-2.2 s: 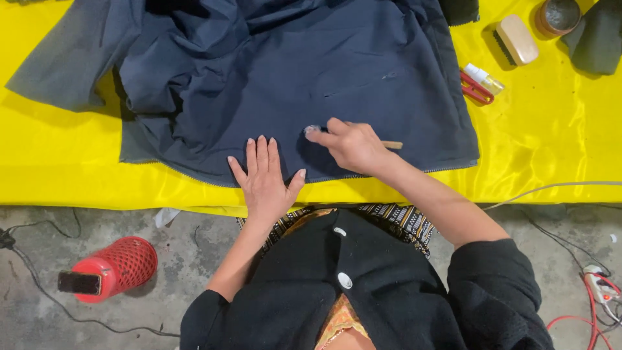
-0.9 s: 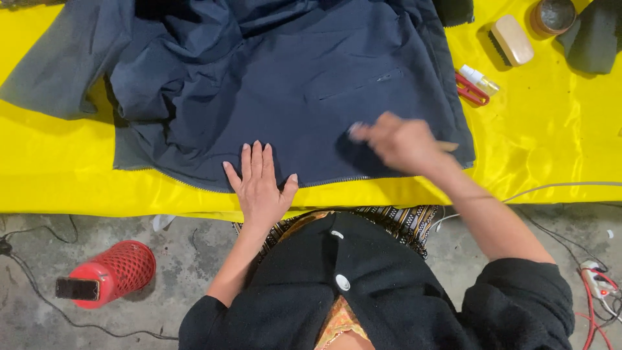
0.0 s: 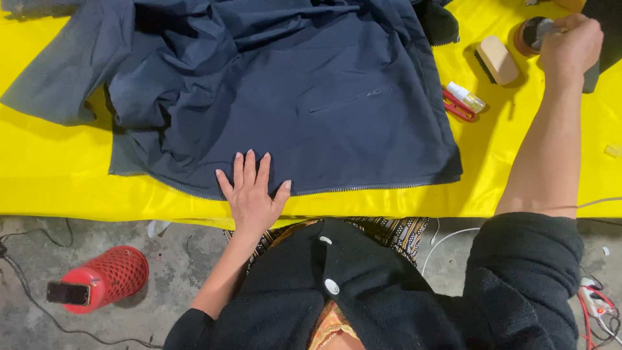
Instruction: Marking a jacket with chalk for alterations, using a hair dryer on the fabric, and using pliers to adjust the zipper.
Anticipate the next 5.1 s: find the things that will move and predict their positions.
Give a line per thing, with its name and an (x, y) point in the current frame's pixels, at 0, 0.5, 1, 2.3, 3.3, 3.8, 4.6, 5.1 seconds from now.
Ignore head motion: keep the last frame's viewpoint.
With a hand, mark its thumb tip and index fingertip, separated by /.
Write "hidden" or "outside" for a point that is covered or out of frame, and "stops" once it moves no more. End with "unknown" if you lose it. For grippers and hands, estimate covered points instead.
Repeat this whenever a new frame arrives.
wooden stick with cloth dauber tip: (562, 39) (376, 125) (316, 141) (357, 112) (393, 115) (367, 159) (383, 199) (343, 173)
right hand: (558, 27)/(556, 21) (346, 125)/(340, 113) (293, 148)/(279, 145) (335, 103)/(323, 94) (372, 99)/(362, 82) (346, 154)/(330, 146) (359, 191)/(348, 188) (315, 168)/(303, 163)

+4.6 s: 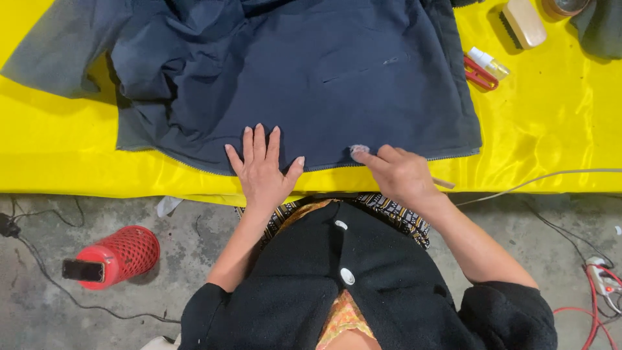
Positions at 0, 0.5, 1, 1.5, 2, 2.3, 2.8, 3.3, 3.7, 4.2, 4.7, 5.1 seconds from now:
wooden stick with cloth dauber tip: (401, 168) (360, 140) outside (574, 13) (568, 33) stops
wooden block brush: (524, 23) (524, 23) (524, 23) (520, 15) (392, 79) (352, 92) (314, 82) (316, 88) (365, 66) (370, 83) (330, 147) (302, 137)
left hand: (303, 157)/(277, 130) (297, 155)/(275, 129) (295, 156)/(275, 130) (297, 156)/(275, 131) (298, 157)/(282, 130) (301, 157)/(281, 131) (276, 176)/(264, 150) (289, 162)/(275, 134) (307, 151)/(289, 122) (309, 154)/(287, 125) (305, 157)/(282, 120) (307, 162)/(270, 114)
right hand: (373, 163)/(361, 160) (327, 140)/(315, 134) (591, 5)/outside (522, 13)/(530, 2) (383, 99)/(383, 80) (345, 110)/(340, 84) (311, 101)/(304, 74) (318, 103)/(312, 85) (365, 75)/(359, 54) (362, 96)/(363, 72) (325, 163)/(319, 143) (299, 150)/(288, 133)

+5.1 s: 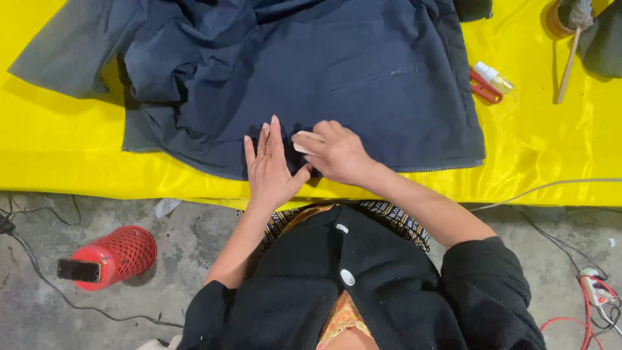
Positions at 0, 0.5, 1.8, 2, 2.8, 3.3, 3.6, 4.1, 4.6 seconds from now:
wooden block brush: (311, 144) (364, 89) (428, 115) (389, 114) (341, 74) (316, 67) (295, 85) (338, 90) (541, 55)
left hand: (313, 168)/(279, 119) (317, 166)/(293, 130) (316, 163)/(292, 131) (317, 163)/(293, 130) (314, 162)/(292, 128) (316, 164)/(293, 131) (313, 162)/(292, 129) (314, 162)/(294, 128) (367, 162)/(380, 127)
right hand: (305, 156)/(295, 139) (351, 99)/(354, 80) (412, 118)/(419, 95) (374, 120)/(376, 99) (337, 87)/(332, 59) (314, 80)/(306, 60) (295, 96)/(288, 80) (340, 99)/(334, 87) (528, 46)/(538, 40)

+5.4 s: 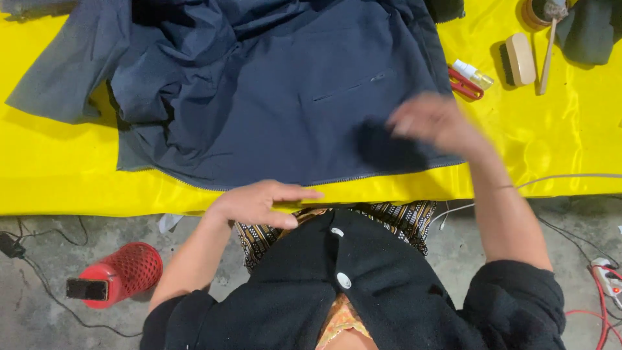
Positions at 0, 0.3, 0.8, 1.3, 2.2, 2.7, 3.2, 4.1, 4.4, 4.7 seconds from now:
small spray bottle with white cap: (473, 74) (469, 63) (374, 93) (331, 68) (359, 58) (369, 75) (332, 57) (380, 81) (315, 118) (313, 68)
left hand: (298, 220)/(324, 193) (290, 182)/(303, 175) (274, 190)/(293, 174) (309, 168)/(308, 148) (327, 144)/(303, 90) (328, 144)/(303, 90) (327, 145)/(301, 90) (327, 144)/(303, 91) (302, 136)/(270, 75) (240, 94)/(235, 73)
right hand: (399, 126)/(391, 120) (460, 64)/(461, 53) (366, 103)/(361, 71) (324, 66)/(314, 56) (344, 65)/(349, 53) (356, 82)/(357, 52) (312, 64)/(317, 41) (368, 86)/(363, 72) (306, 128)/(297, 112) (302, 84)/(298, 58)

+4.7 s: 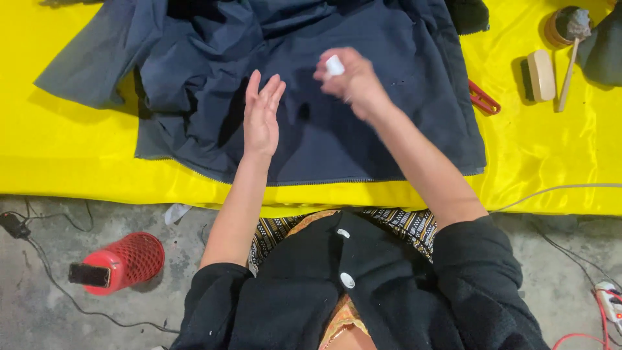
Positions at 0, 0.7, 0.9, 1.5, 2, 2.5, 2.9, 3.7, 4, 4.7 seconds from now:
small spray bottle with white cap: (337, 71) (318, 132) (316, 145) (320, 148) (370, 157) (426, 110) (531, 87) (521, 100) (517, 105) (517, 105)
red thread snips: (483, 98) (483, 98) (483, 98) (483, 98) (483, 98) (483, 98) (483, 98) (485, 90) (426, 75) (388, 98)
left hand: (265, 91)/(261, 71) (262, 93)/(266, 73) (265, 93)/(269, 73) (264, 93)/(270, 74) (346, 138)/(340, 97) (381, 162)/(394, 130) (335, 129)/(320, 90) (364, 113)/(359, 99) (365, 106)/(356, 100) (347, 118)/(345, 109)
right hand: (324, 86)/(323, 61) (318, 136)/(303, 123) (310, 155)/(296, 135) (309, 159)/(299, 143) (358, 167)/(351, 148) (419, 97)/(422, 83) (520, 79)/(532, 61) (471, 101)/(477, 94) (419, 91)/(420, 86) (380, 100)/(383, 99)

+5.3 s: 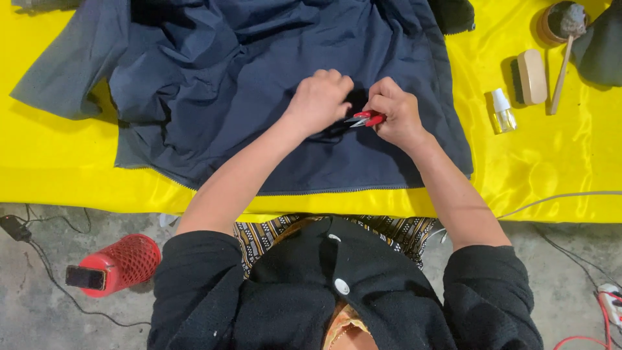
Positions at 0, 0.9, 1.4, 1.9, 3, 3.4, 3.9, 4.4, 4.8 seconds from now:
red thread snips: (366, 119) (413, 83) (394, 85) (382, 85) (389, 71) (410, 59) (389, 75) (404, 70) (388, 87)
left hand: (346, 109)/(343, 91) (353, 77)/(347, 81) (355, 88)/(351, 88) (353, 87)/(351, 90) (354, 88)/(352, 94) (378, 97)/(362, 91) (366, 96)/(363, 99) (374, 96)/(366, 94) (362, 87)/(364, 93)
right hand: (361, 107)/(365, 114) (387, 85)/(383, 88) (377, 91)/(381, 85) (381, 95)/(382, 84) (384, 71)/(389, 79) (383, 72)/(385, 75) (377, 83)/(381, 83) (380, 82)/(383, 77) (374, 90)/(376, 84)

